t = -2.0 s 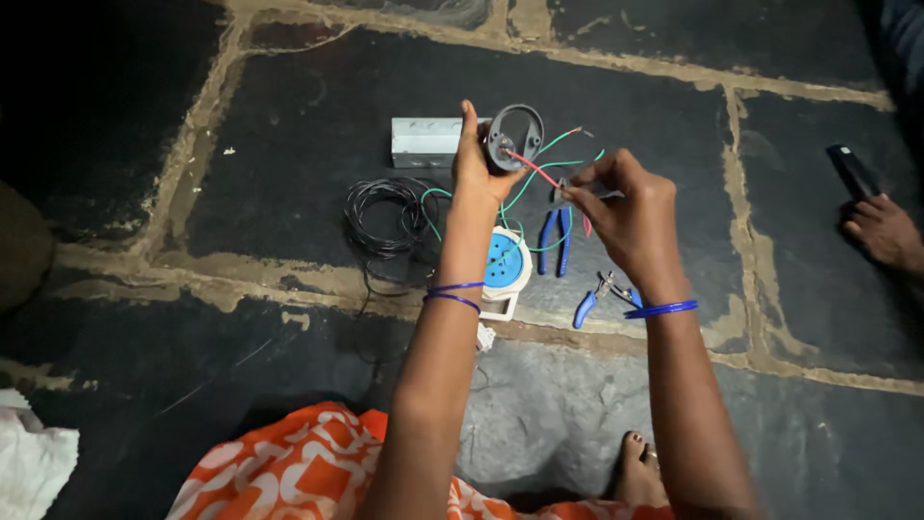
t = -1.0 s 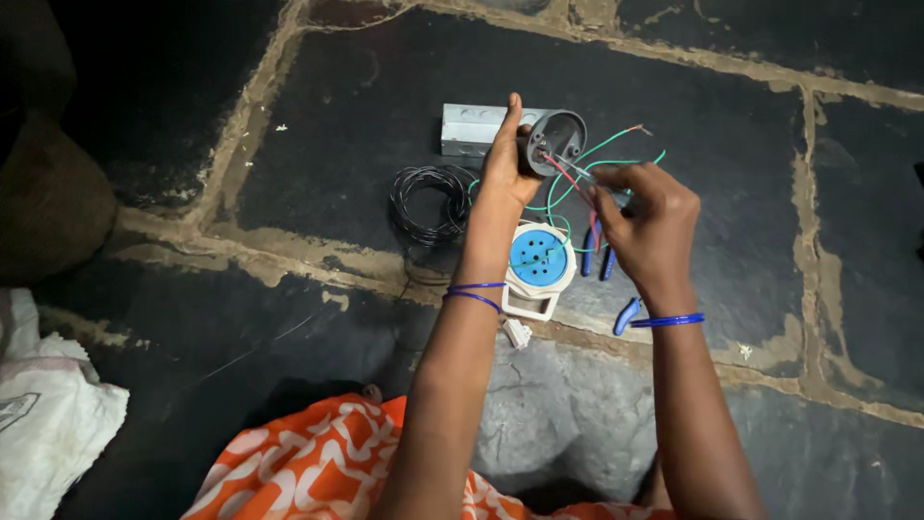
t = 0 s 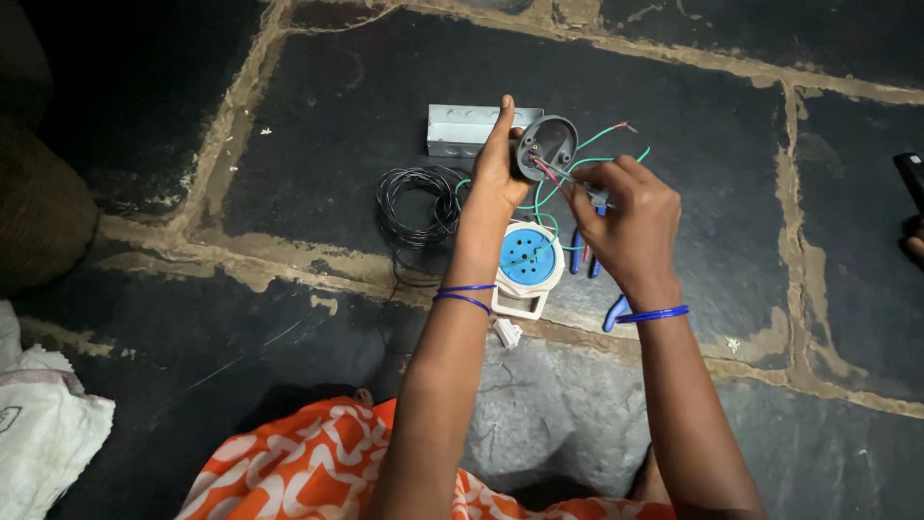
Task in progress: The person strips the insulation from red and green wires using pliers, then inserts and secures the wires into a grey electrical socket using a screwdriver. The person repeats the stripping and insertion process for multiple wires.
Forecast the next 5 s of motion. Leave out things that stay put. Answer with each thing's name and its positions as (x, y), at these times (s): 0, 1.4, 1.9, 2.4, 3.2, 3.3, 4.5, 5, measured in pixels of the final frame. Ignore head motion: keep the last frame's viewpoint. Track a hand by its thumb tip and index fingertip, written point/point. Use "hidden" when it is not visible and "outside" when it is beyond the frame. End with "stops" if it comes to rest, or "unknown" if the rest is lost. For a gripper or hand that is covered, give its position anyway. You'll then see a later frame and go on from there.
round grey socket: (544, 149) (551, 158) (557, 157) (565, 159) (570, 161) (571, 161) (579, 164) (586, 166)
red wire: (556, 182) (560, 212) (567, 209) (573, 266) (581, 273) (580, 273) (590, 274) (601, 281)
clear tester screwdriver: (580, 186) (567, 181) (603, 159) (581, 170) (585, 175) (586, 175) (601, 182) (602, 182)
left hand: (504, 97)/(512, 132) (516, 95)/(521, 135) (517, 97)/(524, 136) (530, 104)/(537, 142) (535, 106)/(544, 145) (536, 106)/(544, 145) (549, 108)/(555, 146) (556, 112)/(562, 149)
right hand: (572, 183)/(579, 178) (567, 188)/(574, 179) (599, 173)/(613, 156) (557, 170)/(574, 174) (564, 174)/(575, 171) (564, 174)/(575, 171) (577, 183)/(590, 172) (585, 185)/(592, 167)

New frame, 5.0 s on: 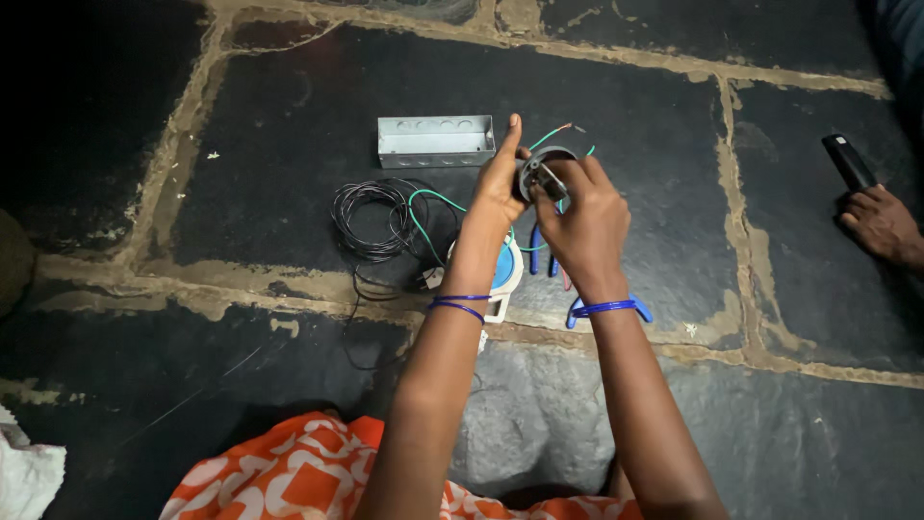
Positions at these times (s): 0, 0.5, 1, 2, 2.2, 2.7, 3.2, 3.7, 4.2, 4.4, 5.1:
round grey socket: (544, 169) (560, 173) (575, 182) (557, 197) (555, 203) (555, 196) (583, 198) (571, 184) (533, 213) (525, 217) hidden
red wire: (567, 279) hidden hidden (580, 250) (573, 258) (578, 256) (594, 238) (605, 286) (612, 250) (617, 254) (598, 241)
clear tester screwdriver: (557, 185) (569, 192) (592, 205) (639, 226) (631, 236) (601, 202) (621, 188) (610, 191) (635, 196) (641, 191) (638, 186)
left hand: (511, 118)/(521, 154) (528, 122)/(537, 158) (541, 132)/(549, 167) (519, 148)/(532, 177) (519, 154)/(530, 183) (510, 148)/(529, 177) (553, 141)/(567, 161) (553, 165)/(559, 167) (523, 197)/(523, 196) (515, 201)/(518, 194) (582, 175)/(586, 168)
right hand: (542, 189)/(547, 172) (552, 188)/(562, 180) (571, 200)/(582, 184) (622, 229)/(630, 232) (615, 242)/(625, 245) (571, 220)/(580, 206) (584, 197)/(590, 204) (576, 213)/(604, 194) (590, 205)/(592, 201) (593, 197)/(596, 195) (588, 181)/(592, 183)

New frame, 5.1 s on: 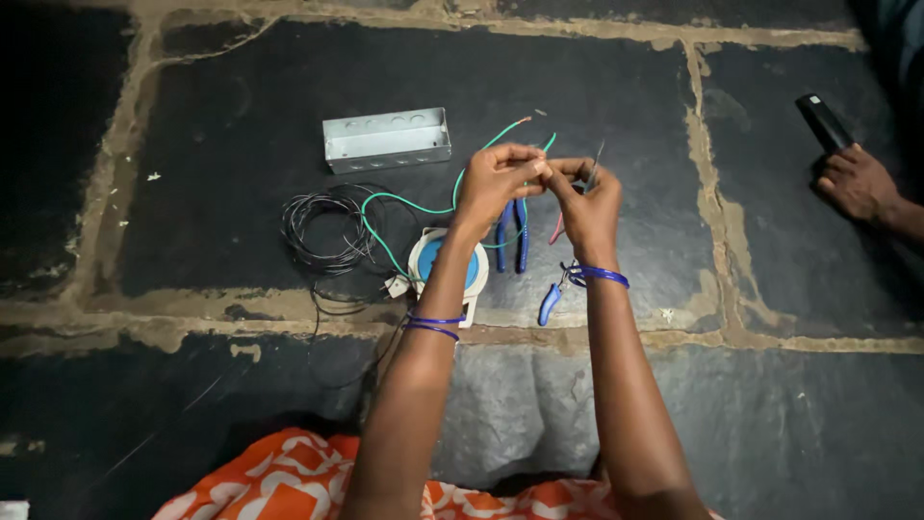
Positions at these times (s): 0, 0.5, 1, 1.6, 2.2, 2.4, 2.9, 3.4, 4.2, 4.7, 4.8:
red wire: (559, 227) (628, 227) (538, 235) (555, 229) (547, 245) (553, 230) (539, 138) (639, 154) (532, 142) (558, 215) (554, 201)
clear tester screwdriver: (593, 169) (543, 195) (581, 171) (597, 160) (590, 161) (590, 164) (570, 164) (562, 176) (574, 177) (588, 168) (589, 166)
left hand: (538, 162)/(543, 155) (523, 125)/(526, 129) (525, 151)/(539, 144) (530, 150)/(534, 136) (521, 133)/(527, 135) (517, 125)/(522, 115) (528, 137)/(526, 126) (528, 140)/(519, 137) (524, 114)/(526, 107) (531, 140)/(529, 126) (531, 139)/(529, 126)
right hand: (544, 167)/(548, 169) (523, 176)/(530, 175) (539, 159)/(538, 159) (546, 158)/(546, 164) (543, 152)/(549, 154) (545, 149)/(551, 150) (548, 143)/(553, 139) (550, 163)/(544, 148) (546, 145)/(550, 141) stops

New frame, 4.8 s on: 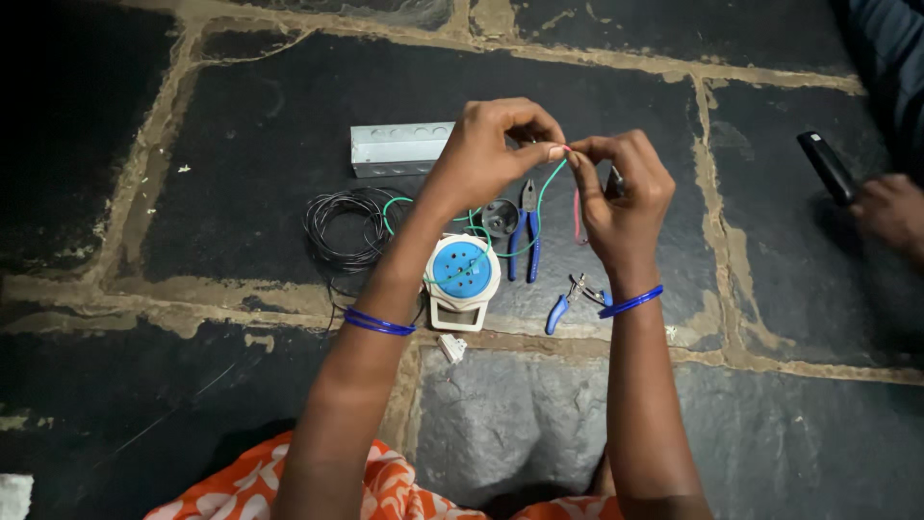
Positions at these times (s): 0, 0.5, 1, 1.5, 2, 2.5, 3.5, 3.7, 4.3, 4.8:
red wire: (577, 214) (659, 160) (580, 244) (606, 296) (592, 247) (579, 249) (577, 242) (568, 139) (586, 244) (569, 134)
clear tester screwdriver: (615, 181) (608, 187) (631, 167) (632, 155) (637, 164) (632, 166) (627, 174) (611, 180) (637, 155) (627, 175)
left hand: (557, 150)/(555, 137) (552, 131)/(559, 133) (559, 139)/(568, 130) (564, 153)/(571, 155) (534, 109)/(547, 109) (564, 139)/(568, 135) (564, 131)/(565, 127) (562, 126)/(563, 123) (546, 122)/(565, 116) (554, 116)/(558, 114)
right hand: (575, 151)/(583, 149) (576, 148)/(582, 147) (582, 145)/(576, 148) (584, 164)/(576, 176) (578, 158)/(574, 162) (578, 148)/(580, 150) (576, 140)/(585, 149) (572, 146)/(582, 148) (580, 153)/(572, 155) (576, 141)/(584, 147)

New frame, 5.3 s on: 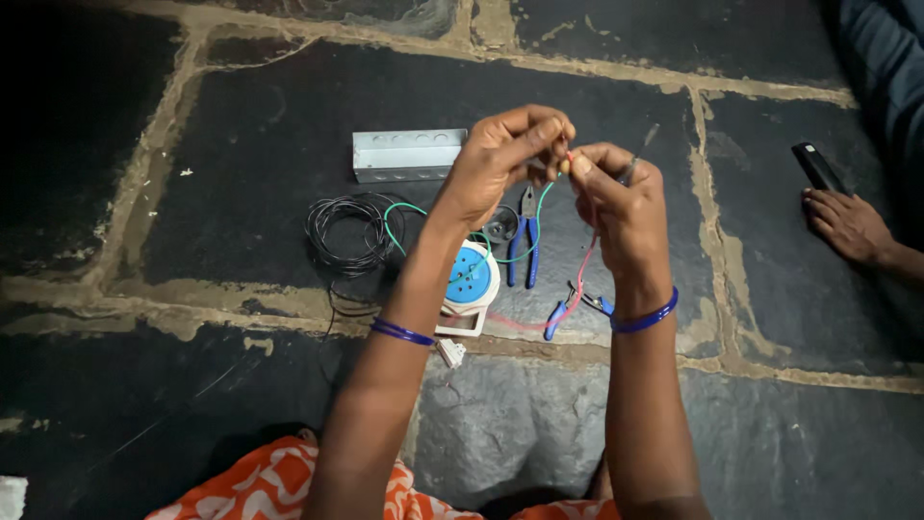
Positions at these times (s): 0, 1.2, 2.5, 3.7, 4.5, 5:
red wire: (582, 274) (581, 250) (674, 192) hidden (506, 171) (509, 202)
clear tester screwdriver: (634, 165) (629, 170) (624, 186) (622, 213) (613, 283) (613, 283)
left hand: (549, 122)/(568, 132) (536, 120)/(556, 109) (571, 130)/(576, 128) (526, 108)/(533, 99) (519, 140)/(520, 126) (526, 125)/(525, 119)
right hand: (580, 159)/(569, 166) (579, 155)/(573, 160) (576, 144)/(583, 151) (618, 213)/(619, 205) (531, 299)/(594, 271) (541, 302)/(581, 291)

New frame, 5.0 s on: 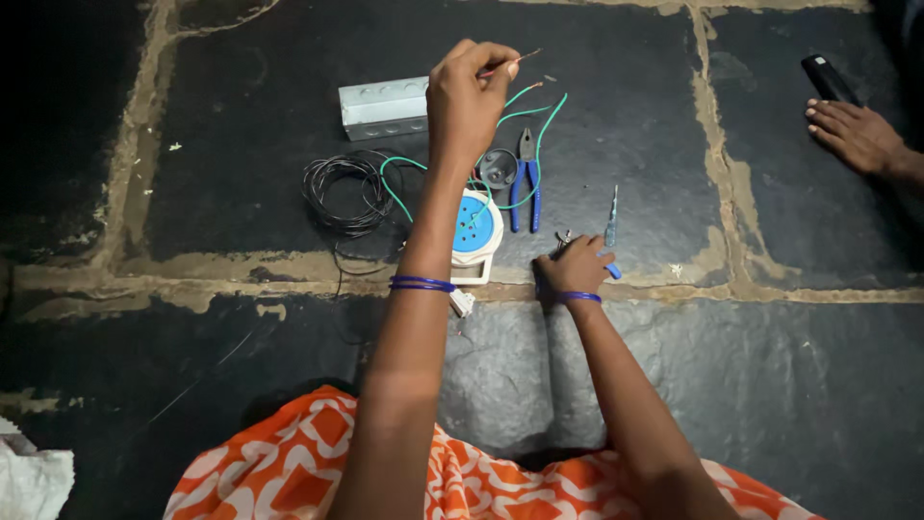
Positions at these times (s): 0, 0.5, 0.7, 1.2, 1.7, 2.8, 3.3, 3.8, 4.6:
red wire: (502, 149) (508, 180) (553, 206) (509, 200) (409, 212) (446, 45) (450, 50) hidden hidden
blue-handled wire stripper: (580, 250) (541, 183) (563, 133) (601, 77) (587, 57) (595, 41) (597, 25) stops
left hand: (514, 62)/(512, 56) (547, 100)/(538, 90) (553, 118)/(564, 86) (563, 92)/(551, 97) (564, 77)/(552, 75) (552, 53)/(555, 37) (557, 60)/(558, 50) stops
right hand: (543, 256)/(583, 241) (565, 187)/(582, 193) (572, 145)/(583, 151) (561, 113)/(626, 64) (526, 133)/(613, 56) (560, 142)/(591, 78) (558, 142)/(600, 77) (567, 138)/(595, 95) (563, 141)/(606, 78)

